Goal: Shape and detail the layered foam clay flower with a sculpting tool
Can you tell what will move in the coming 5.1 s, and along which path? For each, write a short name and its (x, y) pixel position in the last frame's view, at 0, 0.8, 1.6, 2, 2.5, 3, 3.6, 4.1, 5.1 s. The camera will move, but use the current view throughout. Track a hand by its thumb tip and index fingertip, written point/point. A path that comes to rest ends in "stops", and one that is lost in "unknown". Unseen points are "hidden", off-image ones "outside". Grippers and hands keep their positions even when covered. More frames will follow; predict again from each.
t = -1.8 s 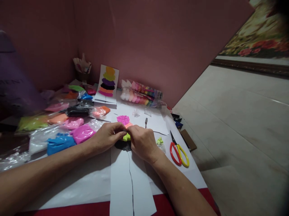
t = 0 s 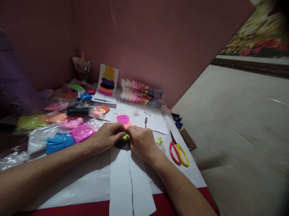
left hand: (125, 133)/(126, 135) (125, 133)/(126, 136) (125, 131)/(125, 134) (125, 131)/(126, 132) (126, 131)/(125, 133) (126, 131)/(126, 134) (126, 131)/(126, 133) (127, 133)/(126, 133) (126, 127)/(125, 130)
right hand: (132, 136)/(129, 134) (131, 136)/(129, 134) (129, 131)/(127, 132) (130, 130)/(128, 132) (130, 131)/(127, 133) (130, 131)/(129, 132) (129, 131)/(127, 131) (127, 130)/(126, 133) (130, 124)/(127, 125)

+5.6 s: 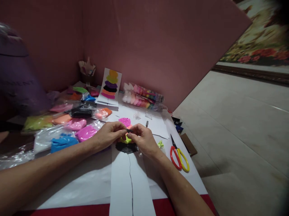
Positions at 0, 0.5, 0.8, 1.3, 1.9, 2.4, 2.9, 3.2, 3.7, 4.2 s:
right hand: (128, 134)/(129, 133) (131, 130)/(131, 132) (130, 132)/(130, 132) (131, 132)/(129, 134) (131, 134)/(128, 127) (132, 130)/(129, 132) (132, 128)/(129, 129) (133, 131)/(131, 132) (133, 127)/(130, 126) (132, 127)/(130, 130)

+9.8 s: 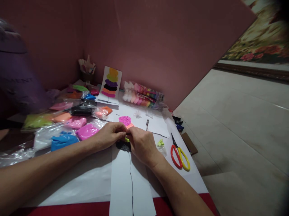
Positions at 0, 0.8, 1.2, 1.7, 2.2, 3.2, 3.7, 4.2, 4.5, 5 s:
left hand: (127, 134)/(127, 135) (129, 134)/(128, 136) (128, 134)/(127, 136) (127, 135)/(127, 136) (127, 135)/(127, 136) (129, 132)/(128, 133) (128, 130)/(127, 131) (129, 130)/(127, 130) (127, 128)/(127, 129) (128, 127)/(127, 129)

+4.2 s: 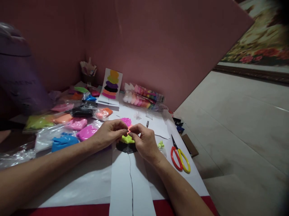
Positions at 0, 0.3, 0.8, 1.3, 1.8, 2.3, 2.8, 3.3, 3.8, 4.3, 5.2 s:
left hand: (129, 131)/(128, 131) (128, 129)/(128, 130) (128, 129)/(127, 131) (130, 128)/(128, 134) (131, 132)/(128, 131) (130, 131)/(128, 134) (131, 130)/(128, 135) (131, 131)/(128, 136) (128, 125)/(124, 131) (128, 127)/(127, 131) (129, 129)/(127, 133)
right hand: (131, 133)/(129, 132) (130, 132)/(129, 132) (131, 132)/(129, 132) (131, 132)/(128, 131) (130, 133)/(129, 131) (131, 133)/(128, 131) (131, 134)/(128, 132) (132, 133)/(127, 132) (134, 128)/(133, 129) stops

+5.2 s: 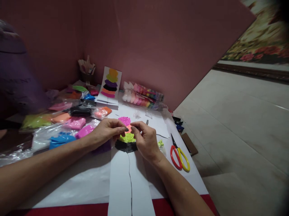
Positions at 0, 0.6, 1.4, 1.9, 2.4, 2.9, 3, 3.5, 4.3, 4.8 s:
small piece of black foam clay: (127, 130) (126, 134) (128, 140) (125, 149) (127, 150) (126, 151) (126, 151) (123, 148) (123, 151) (123, 151)
left hand: (128, 128)/(126, 132) (127, 135)/(127, 135) (129, 140)/(126, 140) (125, 147)/(123, 148) (126, 149)/(123, 151) (125, 149)/(123, 150) (124, 148)/(123, 150) (119, 146)/(124, 147) (123, 149)/(122, 151) (121, 150)/(121, 150)
right hand: (133, 128)/(129, 126) (136, 125)/(133, 126) (143, 119)/(143, 122) (141, 133)/(135, 134) (140, 134)/(134, 133) (138, 136)/(132, 134) (138, 136)/(133, 134) (135, 137)/(131, 134) (127, 151)/(127, 152) (127, 151)/(126, 151)

